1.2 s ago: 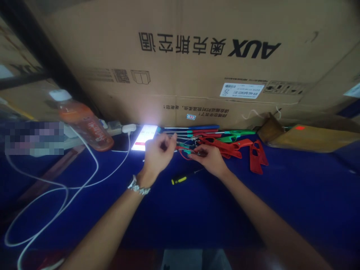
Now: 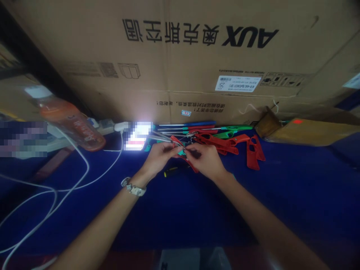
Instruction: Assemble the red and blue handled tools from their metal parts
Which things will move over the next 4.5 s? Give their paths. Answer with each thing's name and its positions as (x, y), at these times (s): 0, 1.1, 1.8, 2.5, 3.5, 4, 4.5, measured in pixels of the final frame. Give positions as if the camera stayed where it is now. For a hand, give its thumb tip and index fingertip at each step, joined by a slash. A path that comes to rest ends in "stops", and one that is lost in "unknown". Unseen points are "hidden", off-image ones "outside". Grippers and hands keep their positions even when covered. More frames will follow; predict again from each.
silver metal tube: (161, 137) (161, 137) (161, 137) (161, 137) (161, 137) (184, 117) (186, 117)
right hand: (186, 152)/(184, 151) (187, 150)/(182, 151) (186, 149)/(183, 150) (187, 148)/(184, 148) (168, 139)/(176, 139) (180, 123)/(182, 129) unknown

